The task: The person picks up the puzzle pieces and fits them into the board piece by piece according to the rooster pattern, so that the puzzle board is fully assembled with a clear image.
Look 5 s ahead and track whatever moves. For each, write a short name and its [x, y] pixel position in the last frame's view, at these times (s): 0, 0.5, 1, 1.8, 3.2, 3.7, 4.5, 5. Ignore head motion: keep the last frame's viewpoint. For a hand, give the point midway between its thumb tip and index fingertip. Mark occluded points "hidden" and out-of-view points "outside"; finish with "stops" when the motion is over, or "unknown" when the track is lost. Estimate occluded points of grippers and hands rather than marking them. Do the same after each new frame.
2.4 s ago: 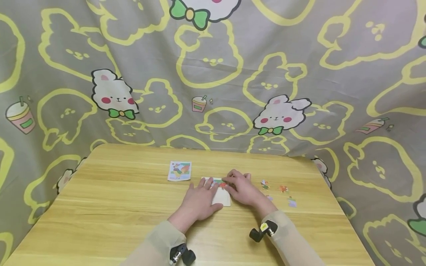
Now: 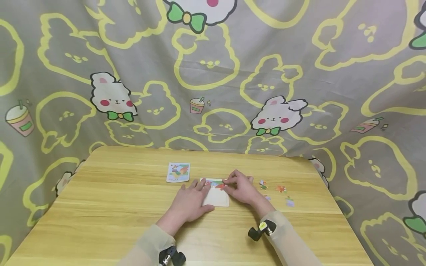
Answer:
green and yellow puzzle piece: hidden hidden hidden [245, 184] [243, 185] [243, 185] [235, 186] [227, 187]
right hand: [223, 186] [223, 185] [229, 181] [245, 186] [246, 188] [246, 188] [237, 187] [230, 188]

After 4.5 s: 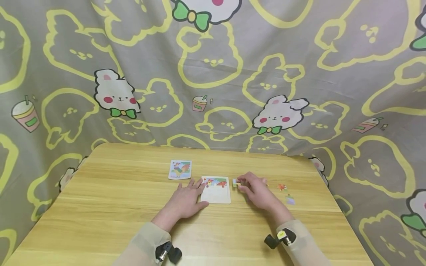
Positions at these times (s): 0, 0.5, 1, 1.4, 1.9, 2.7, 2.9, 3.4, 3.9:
green and yellow puzzle piece: [236, 183] [228, 184] [222, 189] [217, 189] [212, 190] [207, 191] stops
right hand: [238, 185] [231, 185] [224, 187] [220, 188] [213, 190] [208, 191] stops

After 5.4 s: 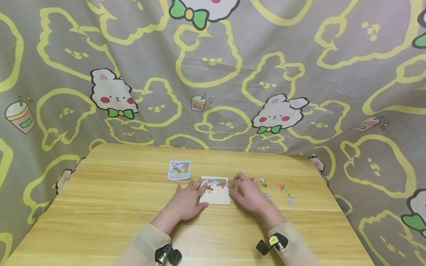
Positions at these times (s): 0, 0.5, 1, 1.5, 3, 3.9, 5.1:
multicolored puzzle piece with dark green patch: [264, 183] [264, 183] [264, 183] [264, 183] [262, 183] [260, 181] [240, 181]
right hand: [228, 188] [246, 187] [261, 185] [265, 185] [263, 185] [261, 181] [241, 181]

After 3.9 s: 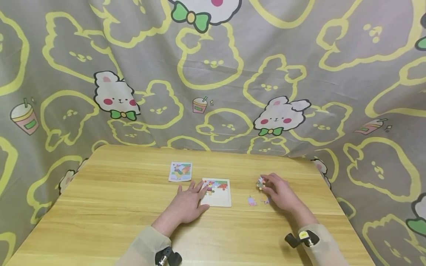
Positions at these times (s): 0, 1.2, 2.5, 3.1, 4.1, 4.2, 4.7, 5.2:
multicolored puzzle piece with dark green patch: [261, 183] [241, 183] [222, 189] [215, 191] stops
right hand: [263, 183] [242, 183] [224, 189] [217, 191] [216, 191] [216, 191] [215, 191] [219, 190]

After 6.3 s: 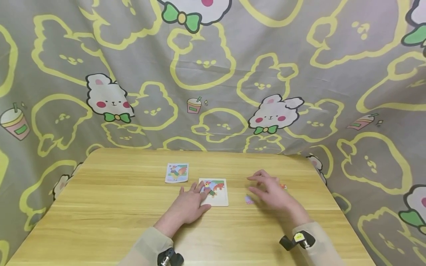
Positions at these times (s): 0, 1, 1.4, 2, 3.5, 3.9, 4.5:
orange-red puzzle piece: [283, 186] [281, 186] [281, 186] [282, 187] [272, 187] [266, 187] [255, 187]
right hand: [249, 185] [272, 186] [278, 187] [282, 188] [274, 189] [267, 189] [256, 189]

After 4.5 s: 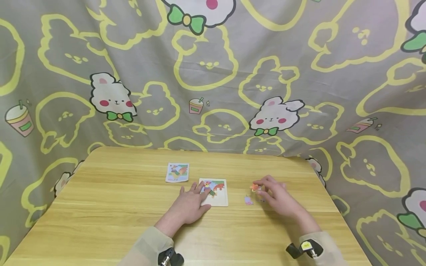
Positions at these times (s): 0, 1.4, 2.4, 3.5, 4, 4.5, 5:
orange-red puzzle piece: [256, 188] [224, 190] [219, 191] stops
left hand: [210, 199] [210, 198] [210, 198] [219, 199] stops
right hand: [256, 190] [225, 191] [219, 192] [221, 192] stops

